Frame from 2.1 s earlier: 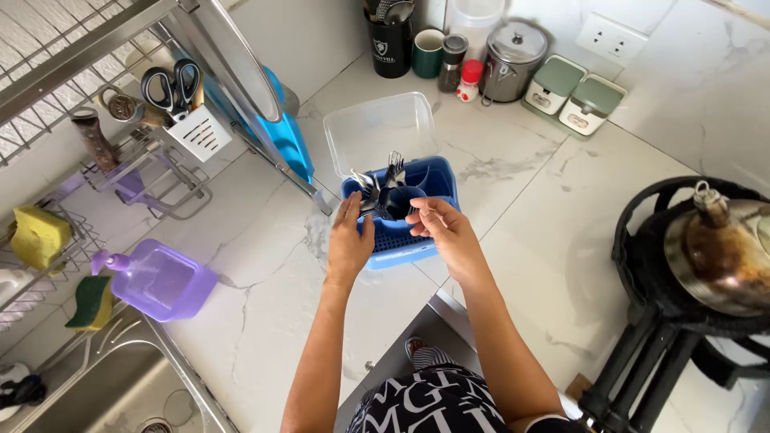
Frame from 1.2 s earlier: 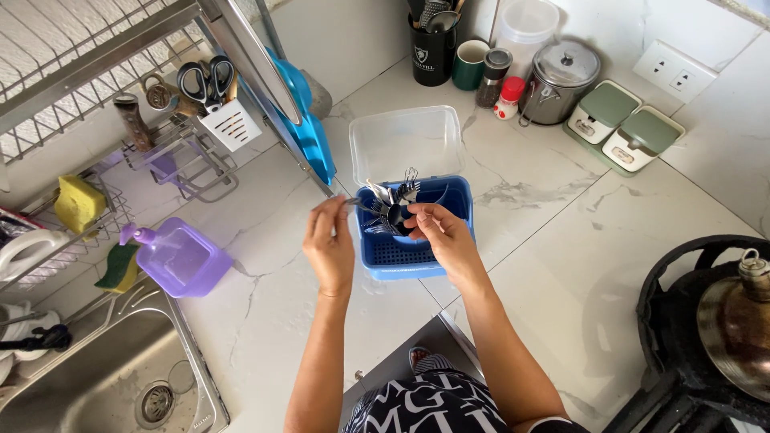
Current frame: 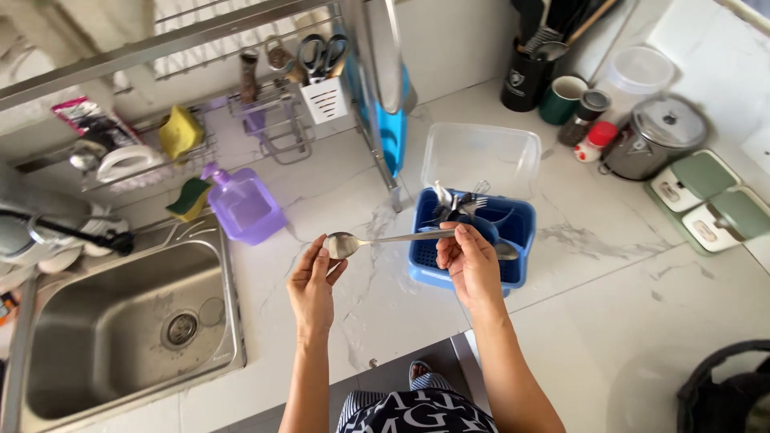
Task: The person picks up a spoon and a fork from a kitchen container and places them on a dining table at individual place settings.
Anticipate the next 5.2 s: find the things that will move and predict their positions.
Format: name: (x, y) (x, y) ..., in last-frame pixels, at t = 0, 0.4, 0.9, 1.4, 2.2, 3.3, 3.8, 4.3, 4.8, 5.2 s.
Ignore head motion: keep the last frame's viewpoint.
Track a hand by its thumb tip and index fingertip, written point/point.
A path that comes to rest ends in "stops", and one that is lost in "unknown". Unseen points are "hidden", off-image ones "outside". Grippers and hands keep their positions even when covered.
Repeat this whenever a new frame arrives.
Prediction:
long-handled metal spoon: (391, 238) (323, 260) (172, 375) outside outside outside outside outside outside outside
left hand: (323, 251)/(325, 237) (254, 291)/(254, 273) outside/(101, 421) outside outside outside outside outside outside outside
right hand: (461, 228)/(445, 227) (390, 234)/(376, 238) (233, 320)/(220, 329) outside outside outside outside outside outside outside

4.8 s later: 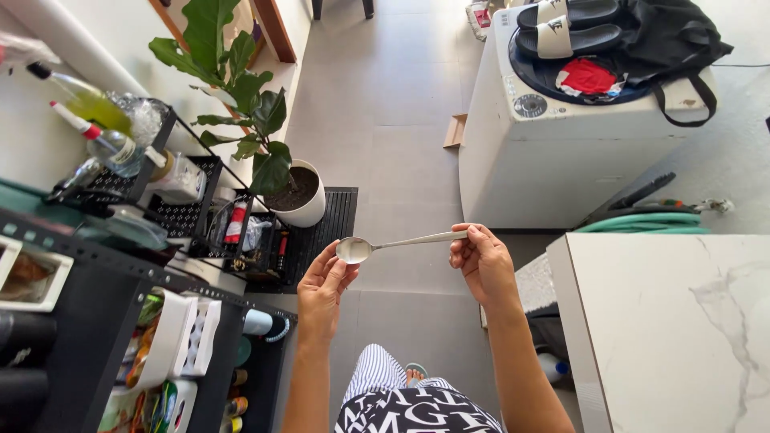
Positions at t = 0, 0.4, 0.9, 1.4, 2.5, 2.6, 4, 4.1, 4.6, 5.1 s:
long-handled metal spoon: (402, 243) (388, 150) (374, 64) outside outside outside outside outside outside outside
left hand: (341, 261)/(340, 243) (335, 163)/(336, 152) (329, 71)/(331, 64) (339, 7)/(340, 4) outside outside outside outside outside outside
right hand: (474, 227)/(457, 230) (447, 139)/(433, 140) (426, 57)/(413, 58) outside outside outside outside outside outside outside

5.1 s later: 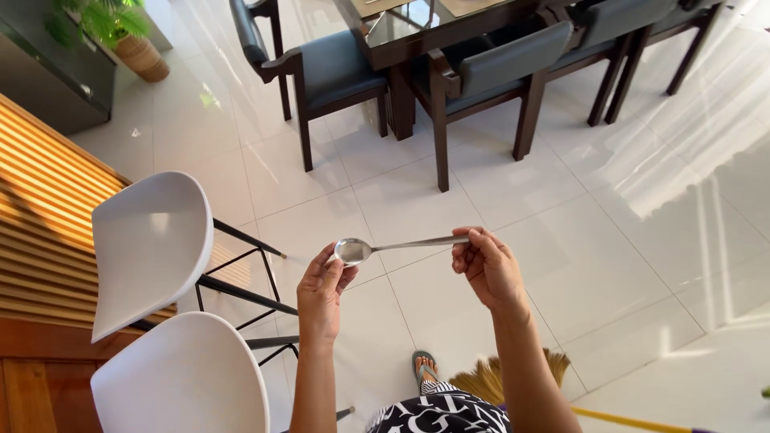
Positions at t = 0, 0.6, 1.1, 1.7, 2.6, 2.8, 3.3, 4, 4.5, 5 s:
long-handled metal spoon: (402, 245) (326, 132) (269, 59) outside outside outside outside outside outside outside
left hand: (338, 261)/(337, 246) (279, 146)/(279, 138) (222, 68)/(228, 64) (181, 8)/(185, 8) outside outside outside outside outside outside
right hand: (476, 233)/(459, 232) (378, 116)/(365, 121) (316, 47)/(305, 49) outside outside outside outside outside outside outside

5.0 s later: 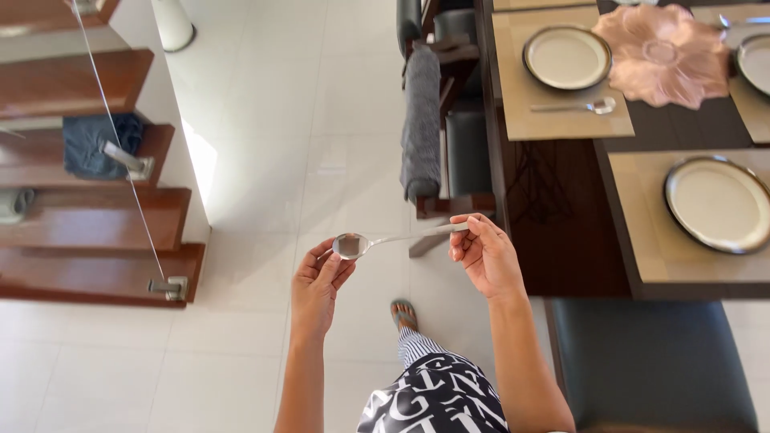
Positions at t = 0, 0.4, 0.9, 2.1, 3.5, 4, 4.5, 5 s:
long-handled metal spoon: (401, 237) (365, 118) (330, 17) outside outside outside outside outside
left hand: (334, 254)/(337, 242) (306, 133)/(309, 126) (285, 20)/(290, 16) outside outside outside outside outside
right hand: (474, 219)/(456, 222) (430, 104)/(415, 106) (384, 17)/(374, 18) outside outside outside outside outside

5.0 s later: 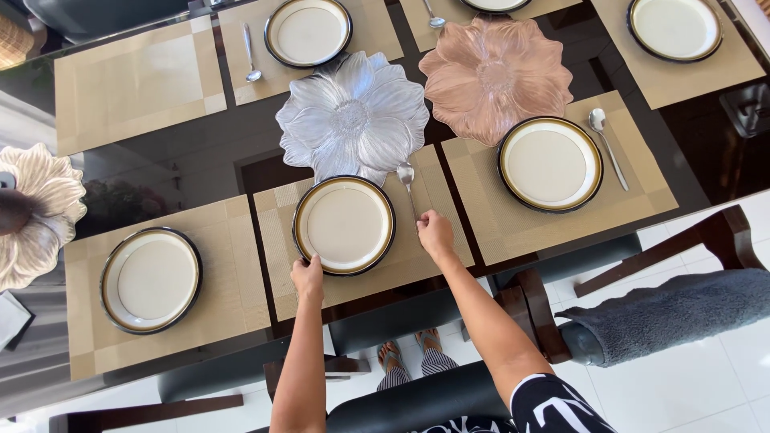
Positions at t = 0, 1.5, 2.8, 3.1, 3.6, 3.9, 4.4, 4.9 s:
long-handled metal spoon: (413, 204) (420, 203) (417, 194) (418, 192) (429, 202) (442, 207) stops
left hand: (316, 254)/(309, 259) (314, 253)/(312, 254) (311, 246)/(311, 248) (311, 245)/(309, 246) (330, 267)/(316, 256) (373, 294)/(362, 272) (458, 330)/(446, 292) (688, 426)/(658, 369)
right hand: (418, 221)/(423, 219) (388, 223)/(395, 229) (417, 206)/(422, 200) (417, 207)/(426, 196) (429, 247)/(437, 233) (494, 277)/(487, 266) (599, 326)/(580, 304) outside

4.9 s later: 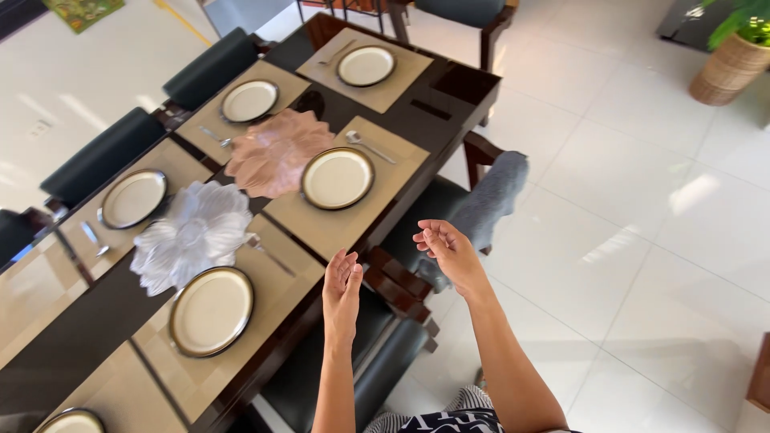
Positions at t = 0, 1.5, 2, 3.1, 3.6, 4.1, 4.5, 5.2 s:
left hand: (356, 265)/(345, 249) (651, 62)/(635, 57) (605, 20)/(590, 18) outside outside outside outside outside
right hand: (427, 229)/(420, 225) (706, 66)/(690, 69) (675, 10)/(659, 16) outside outside outside outside outside

